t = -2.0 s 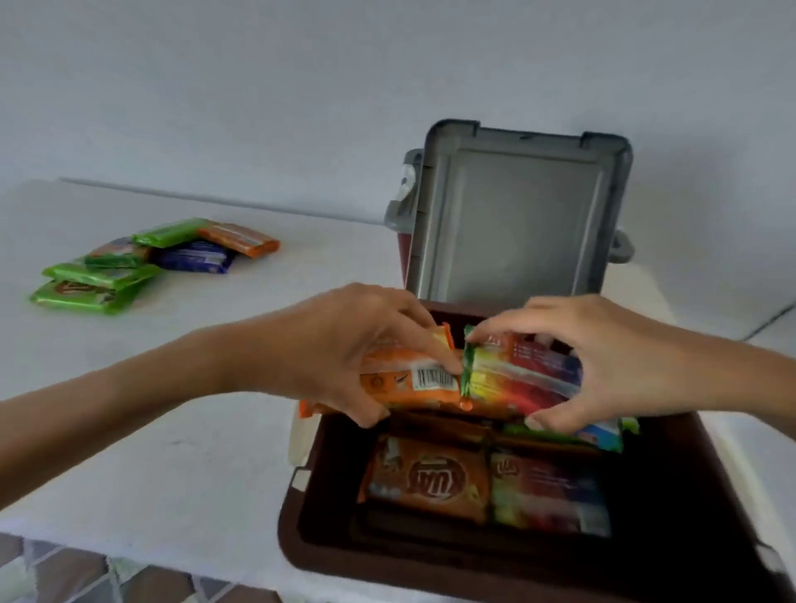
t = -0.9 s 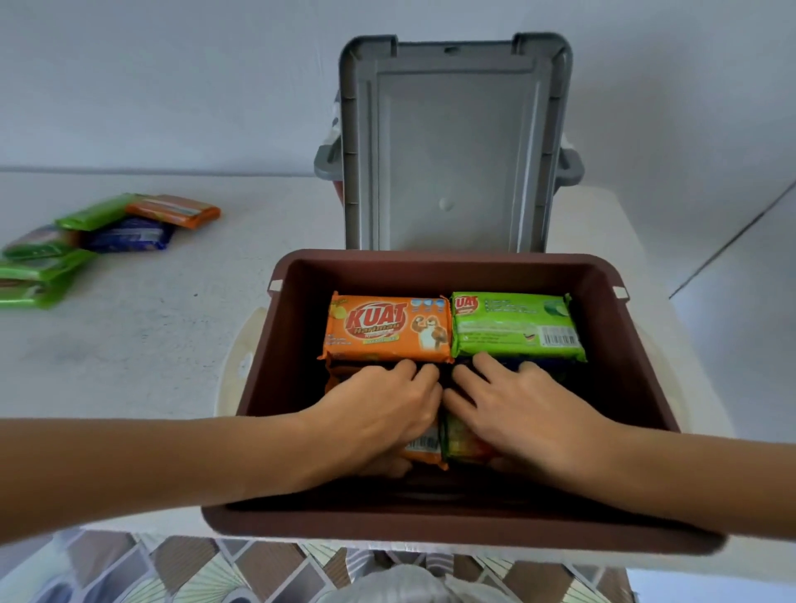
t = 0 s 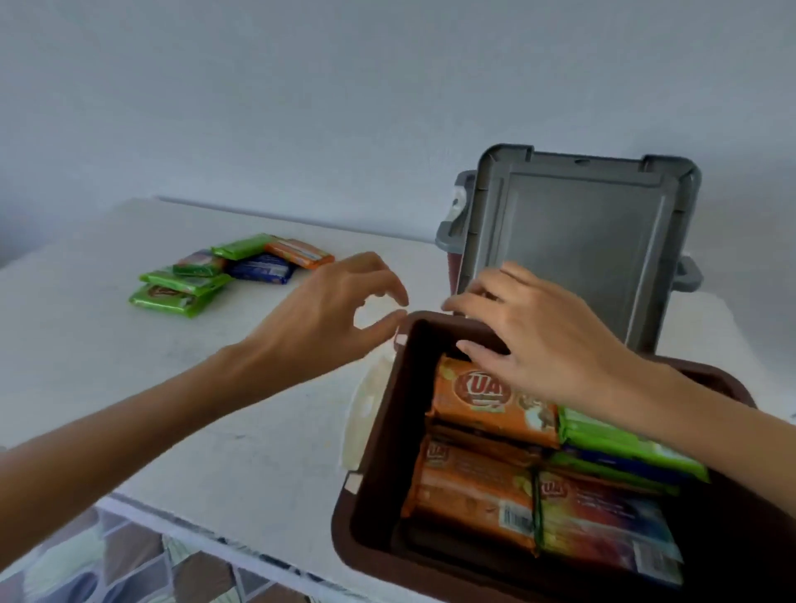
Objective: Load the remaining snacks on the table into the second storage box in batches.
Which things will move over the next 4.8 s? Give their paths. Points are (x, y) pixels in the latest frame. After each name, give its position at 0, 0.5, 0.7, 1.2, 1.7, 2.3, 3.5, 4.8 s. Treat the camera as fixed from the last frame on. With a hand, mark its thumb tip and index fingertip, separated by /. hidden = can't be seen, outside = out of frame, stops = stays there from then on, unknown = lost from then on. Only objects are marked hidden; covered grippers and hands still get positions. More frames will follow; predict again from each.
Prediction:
rainbow snack pack: (199, 262) (196, 270) (195, 273) (192, 280) (203, 238) (437, 321) (505, 490) hidden
orange snack pack: (300, 252) (300, 252) (274, 245) (303, 276) (313, 238) (563, 331) (604, 520) hidden
left hand: (408, 309)/(409, 306) (215, 248)/(195, 232) (225, 263)/(195, 250) (192, 292)/(190, 256) (214, 251)/(202, 202) (449, 375)/(499, 278) (529, 546)/(532, 485) (235, 285)/(214, 264)
right hand: (459, 347)/(448, 308) (271, 228)/(270, 205) (275, 256)/(270, 235) (285, 285)/(276, 247) (287, 245)/(282, 203) (523, 361)/(488, 278) (578, 528)/(536, 452) (268, 277)/(251, 256)

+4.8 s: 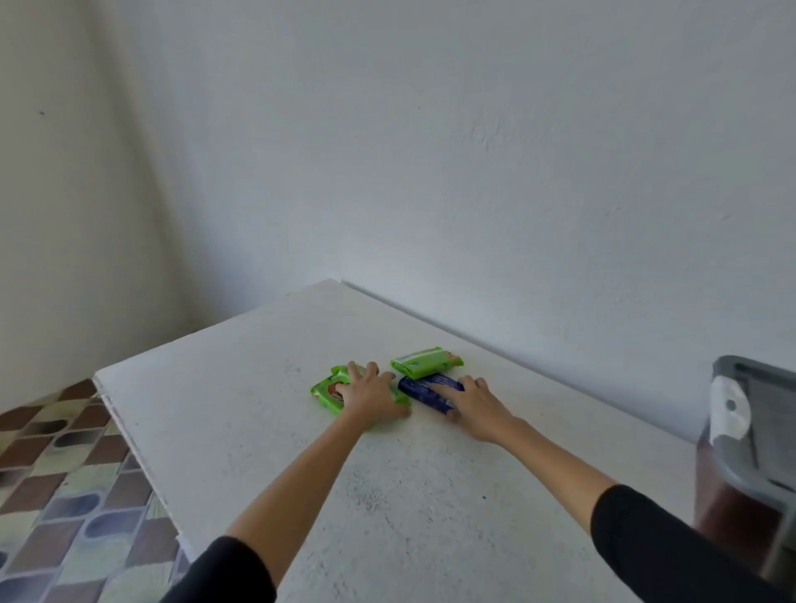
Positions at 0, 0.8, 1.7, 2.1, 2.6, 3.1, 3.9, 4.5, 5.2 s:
green snack pack: (371, 388) (348, 426) (599, 495) outside outside outside stops
blue snack pack: (430, 392) (446, 434) outside hidden hidden hidden hidden hidden hidden
green snack pack: (331, 393) (331, 393) (331, 393) (331, 393) (331, 393) (331, 393) (341, 411) (332, 414) (394, 406)
green snack pack: (427, 362) (427, 362) (427, 362) (427, 362) (427, 362) (427, 362) (422, 371) (456, 398) (515, 401)
left hand: (411, 407)/(392, 373) (370, 440)/(363, 389) (624, 544)/(672, 453) unknown
right hand: (446, 409)/(432, 377) (423, 431)/(415, 393) (761, 575)/(715, 446) unknown

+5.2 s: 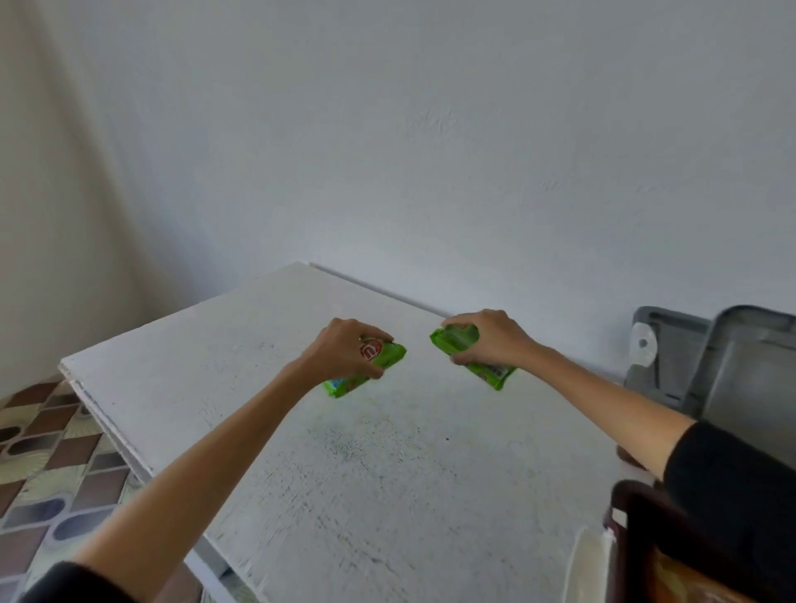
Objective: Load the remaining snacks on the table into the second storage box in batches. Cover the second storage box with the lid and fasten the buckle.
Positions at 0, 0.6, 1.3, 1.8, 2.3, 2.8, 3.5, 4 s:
green snack pack: (366, 366) (791, 602) outside outside outside outside hidden hidden
green snack pack: (473, 356) outside outside outside outside outside hidden hidden
gray plastic lid: (749, 379) (749, 379) (749, 379) (749, 379) (784, 438) outside outside outside
left hand: (384, 371)/(393, 336) outside outside outside (793, 494)/(777, 377) outside/(776, 326) outside outside
right hand: (448, 360)/(441, 321) outside outside outside outside outside unknown

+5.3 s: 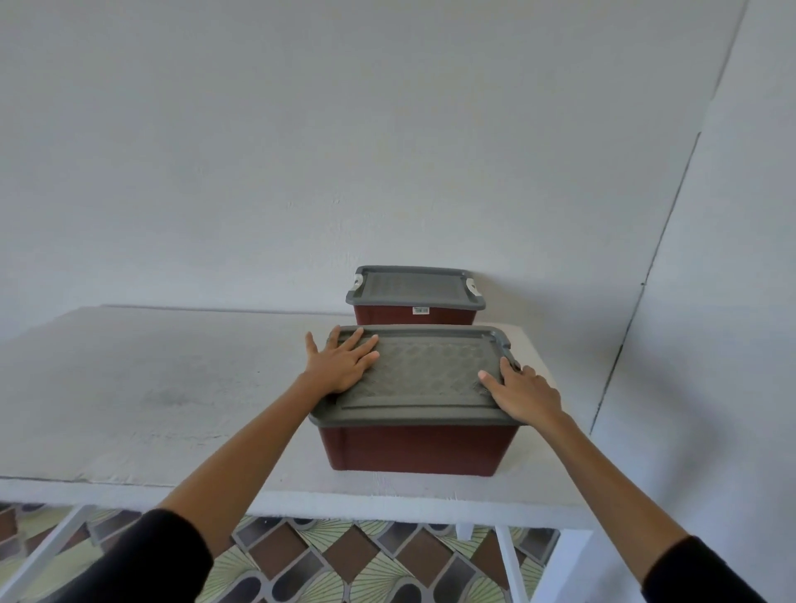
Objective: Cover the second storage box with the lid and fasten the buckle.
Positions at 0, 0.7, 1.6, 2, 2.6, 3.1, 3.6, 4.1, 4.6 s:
gray plastic lid: (417, 372) (413, 371) (417, 373) (420, 373) (416, 371) (420, 373) (404, 375) (292, 366) (235, 358)
brown storage box: (414, 441) (414, 441) (414, 441) (414, 441) (420, 445) (433, 449) (425, 457) (322, 446) (279, 437)
left hand: (374, 352)/(374, 332) (368, 352)/(367, 329) (396, 364)/(349, 325) (386, 354)/(382, 339) (346, 347)/(358, 344) (360, 361)/(361, 343) (338, 357)/(340, 338) (233, 348)/(241, 335) (175, 339)/(188, 327)
right hand: (481, 370)/(502, 356) (467, 372)/(493, 353) (417, 375)/(445, 341) (424, 367)/(442, 347) (460, 360)/(472, 343) (470, 371)/(469, 350) (458, 374)/(454, 356) (346, 366)/(346, 346) (287, 358)/(294, 341)

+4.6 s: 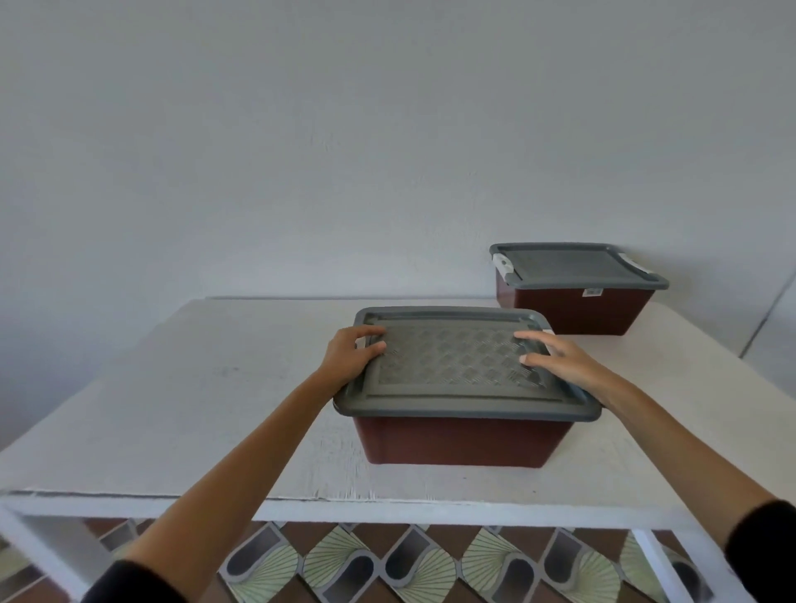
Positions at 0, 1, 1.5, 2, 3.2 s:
gray plastic lid: (458, 359) (448, 328) (429, 290) (426, 270) (424, 264)
brown storage box: (460, 436) (449, 397) (432, 347) (429, 320) (424, 310)
left hand: (385, 340)/(384, 325) (448, 336)/(447, 323) (430, 298)/(428, 293) (424, 277)/(423, 275) (422, 266)/(423, 265)
right hand: (516, 357)/(508, 336) (474, 334)/(471, 326) (455, 294)/(453, 292) (449, 274)/(445, 272) (447, 265)/(444, 267)

